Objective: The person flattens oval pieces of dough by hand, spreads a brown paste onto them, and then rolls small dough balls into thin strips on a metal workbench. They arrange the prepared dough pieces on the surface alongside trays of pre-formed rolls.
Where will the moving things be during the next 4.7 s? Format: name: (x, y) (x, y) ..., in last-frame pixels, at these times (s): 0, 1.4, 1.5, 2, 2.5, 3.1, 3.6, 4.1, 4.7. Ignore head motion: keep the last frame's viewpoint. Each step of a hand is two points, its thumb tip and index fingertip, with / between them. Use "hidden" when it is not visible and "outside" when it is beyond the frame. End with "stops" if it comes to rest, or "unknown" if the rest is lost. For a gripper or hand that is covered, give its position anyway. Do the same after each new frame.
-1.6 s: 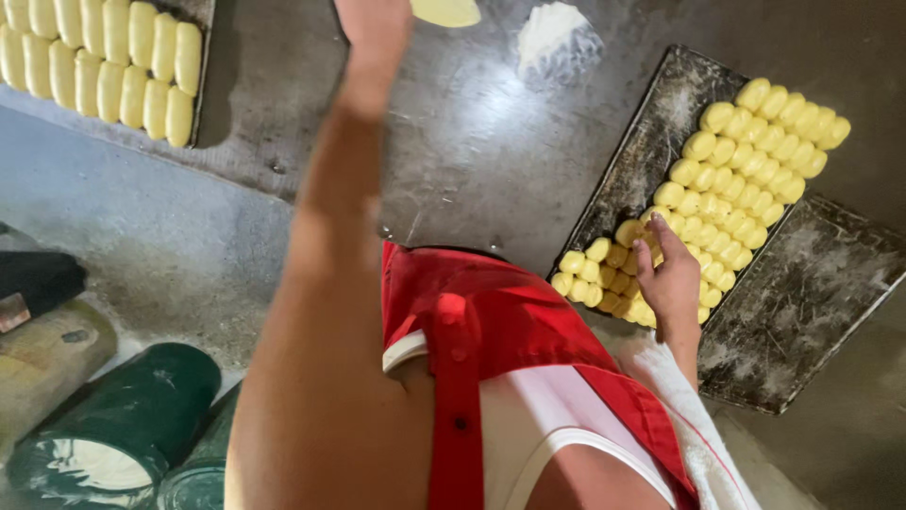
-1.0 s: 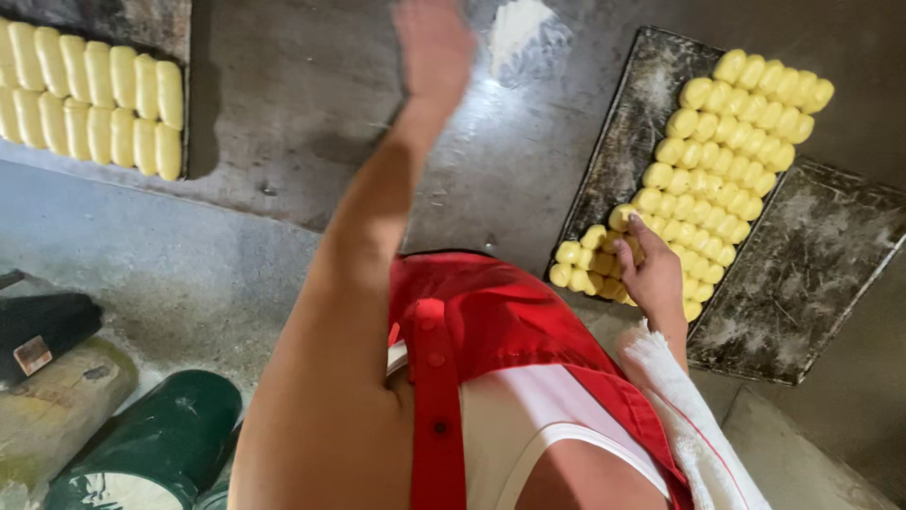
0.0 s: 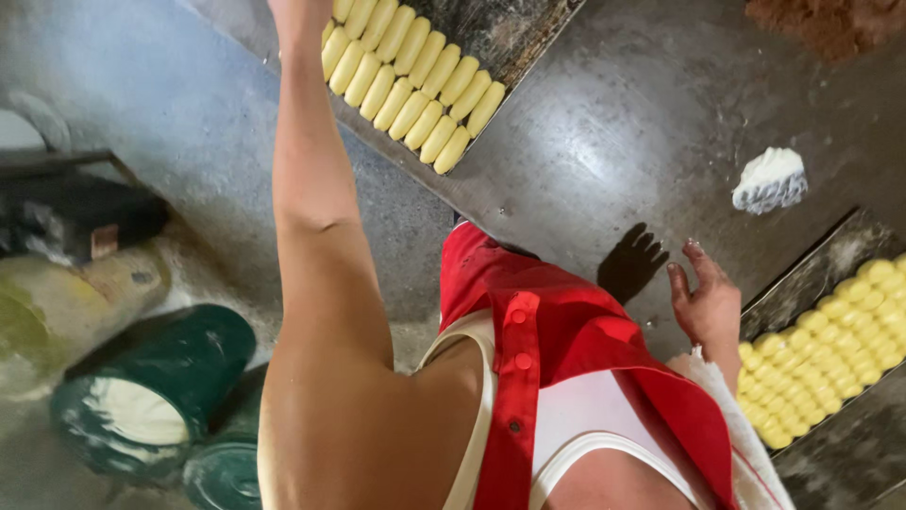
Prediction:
yellow dough piece: hidden (791, 232) (743, 206) (600, 114) (645, 107) (645, 101) (602, 53) (601, 35) (601, 35)
left hand: outside (795, 257)/(809, 245) (764, 232)/(776, 219) (615, 114)/(616, 99) (638, 93)/(634, 81) (644, 82)/(649, 70) (569, 7)/outside unknown
right hand: (675, 268)/(689, 250) (806, 393)/(803, 394) (798, 339)/(825, 329) (698, 200)/(737, 174) (619, 143)/(675, 117) (601, 137)/(661, 108) (586, 113)/(647, 70) (747, 294)/(776, 297) (722, 238)/(757, 228)

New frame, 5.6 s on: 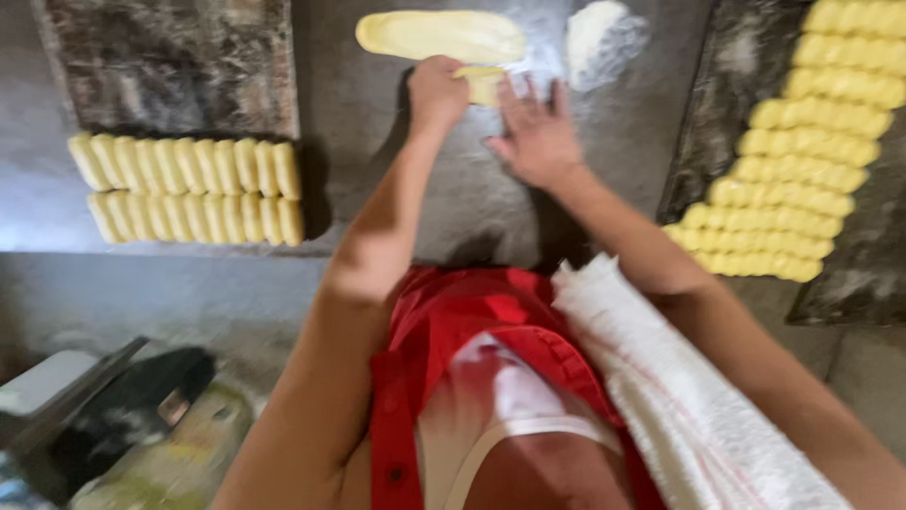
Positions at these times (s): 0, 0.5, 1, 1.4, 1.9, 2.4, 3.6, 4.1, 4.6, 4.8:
yellow dough piece: (483, 85) (474, 66) (462, 76) (446, 56) stops
yellow dough piece: hidden hidden hidden hidden hidden (602, 92) (477, 122) (463, 129) (406, 82) (406, 82)
left hand: (466, 72)/(462, 64) (454, 70)/(452, 55) (382, 72)/(360, 54) (437, 43)/(422, 14) (756, 95)/(780, 51) (598, 94)/(596, 83) (462, 118)/(459, 111) (410, 124)/(405, 116) (448, 61)/(444, 46) (621, 69)/(628, 51)
right hand: (481, 131)/(498, 74) (433, 142)/(470, 78) (387, 151)/(410, 71) (533, 126)/(569, 72) (808, 192)/(807, 182) (639, 119)/(675, 76) (458, 180)/(487, 116) (404, 193)/(437, 119) (565, 148)/(599, 102) (728, 153)/(778, 129)

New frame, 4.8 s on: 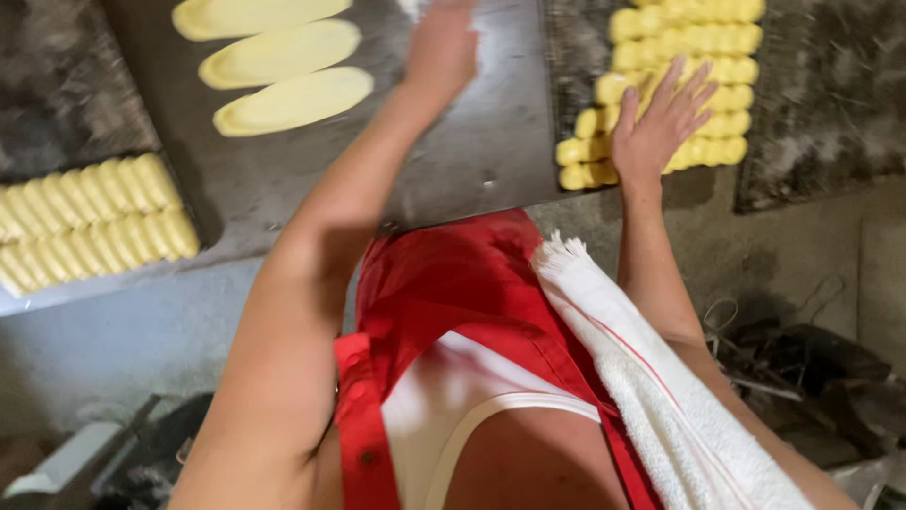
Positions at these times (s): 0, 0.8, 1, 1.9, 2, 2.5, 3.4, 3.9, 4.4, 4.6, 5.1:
yellow dough piece: hidden (351, 94) (298, 146) (302, 148) (316, 154) (314, 156) (258, 158) stops
yellow dough piece: hidden hidden hidden hidden hidden hidden hidden (349, 100) (308, 184) (308, 181) (310, 194)
left hand: (467, 39)/(468, 18) (360, 88)/(356, 74) (296, 150)/(288, 130) (291, 149)/(291, 143) (289, 152)/(288, 146) (242, 166)/(230, 158) (547, 78)/(549, 23) (364, 101)/(348, 84) (289, 183)/(283, 172) (296, 179)/(293, 174) (280, 196)/(275, 187)
right hand: (611, 98)/(656, 60) (411, 60)/(424, 2) (356, 69)/(361, 15) (282, 225)/(287, 149) (297, 211)/(310, 142) (253, 240)/(261, 166) (604, 104)/(640, 78) (389, 72)/(398, 21) (318, 138)/(318, 94) (297, 235)/(296, 192) (310, 267)/(308, 190)

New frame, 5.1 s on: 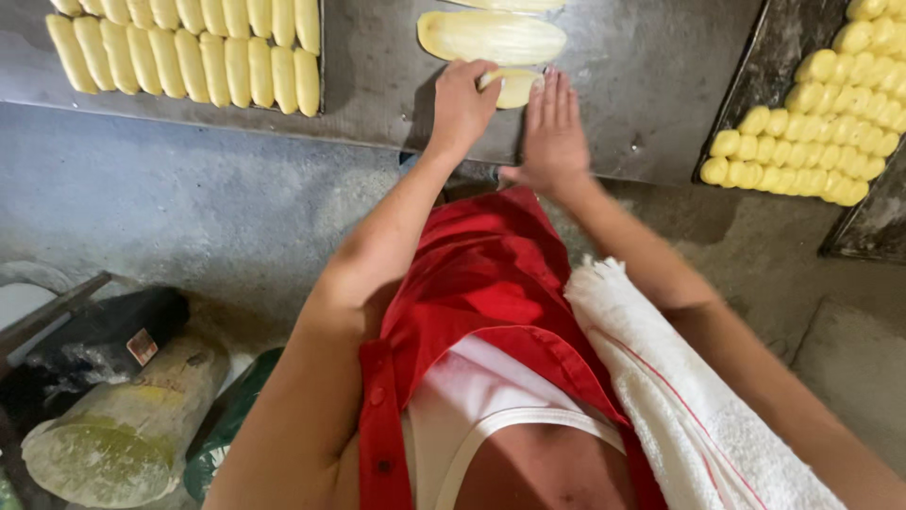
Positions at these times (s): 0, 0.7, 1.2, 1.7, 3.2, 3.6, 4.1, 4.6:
yellow dough piece: (514, 88) (490, 88) (496, 73) (429, 41) stops
left hand: (496, 78)/(492, 65) (483, 75)/(477, 65) (469, 79)/(461, 66) (374, 44)/(374, 34) (446, 66)/(445, 61) (444, 69)/(429, 51) (443, 73)/(439, 64) (446, 68)/(444, 64)
right hand: (489, 171)/(526, 81) (472, 142)/(510, 80) (462, 160)/(507, 64) (496, 162)/(516, 58) unknown

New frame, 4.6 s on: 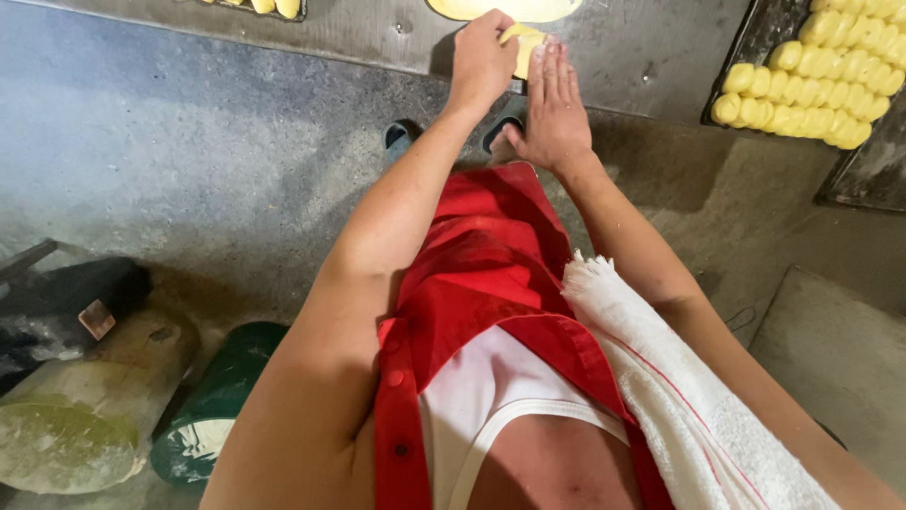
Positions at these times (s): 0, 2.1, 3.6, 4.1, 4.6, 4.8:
yellow dough piece: (525, 50) (524, 60) (516, 64) (513, 67) (522, 61) (520, 53)
left hand: (512, 36)/(510, 30) (435, 59)/(418, 47) (434, 54)/(417, 42) (431, 54)/(413, 49) (443, 51)/(425, 45) (445, 44)/(427, 38)

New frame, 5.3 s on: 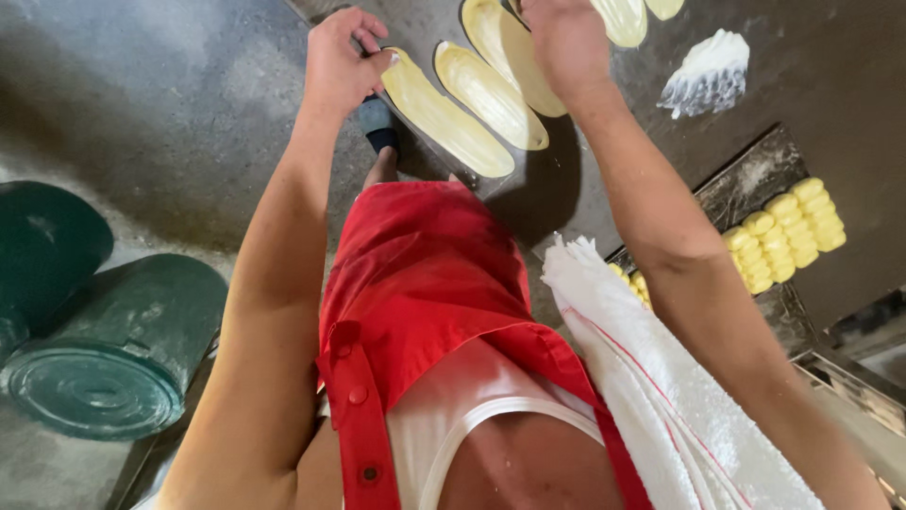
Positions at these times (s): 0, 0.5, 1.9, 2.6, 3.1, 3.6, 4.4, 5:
yellow dough piece: (446, 116) (446, 114) (428, 131) (455, 116) (455, 116) (436, 98) (406, 68) (400, 59)
dab of brown paste: hidden (480, 27) (482, 68) (482, 68) (482, 68) hidden hidden hidden
dab of brown paste: hidden hidden hidden (474, 78) (455, 93) stops
left hand: (391, 57)/(381, 36) (394, 54)/(382, 35) (371, 78)/(366, 50) (432, 82)/(432, 25) (424, 129)/(434, 74) unknown
right hand: (529, 28)/(525, 14) (494, 89)/(504, 32) unknown

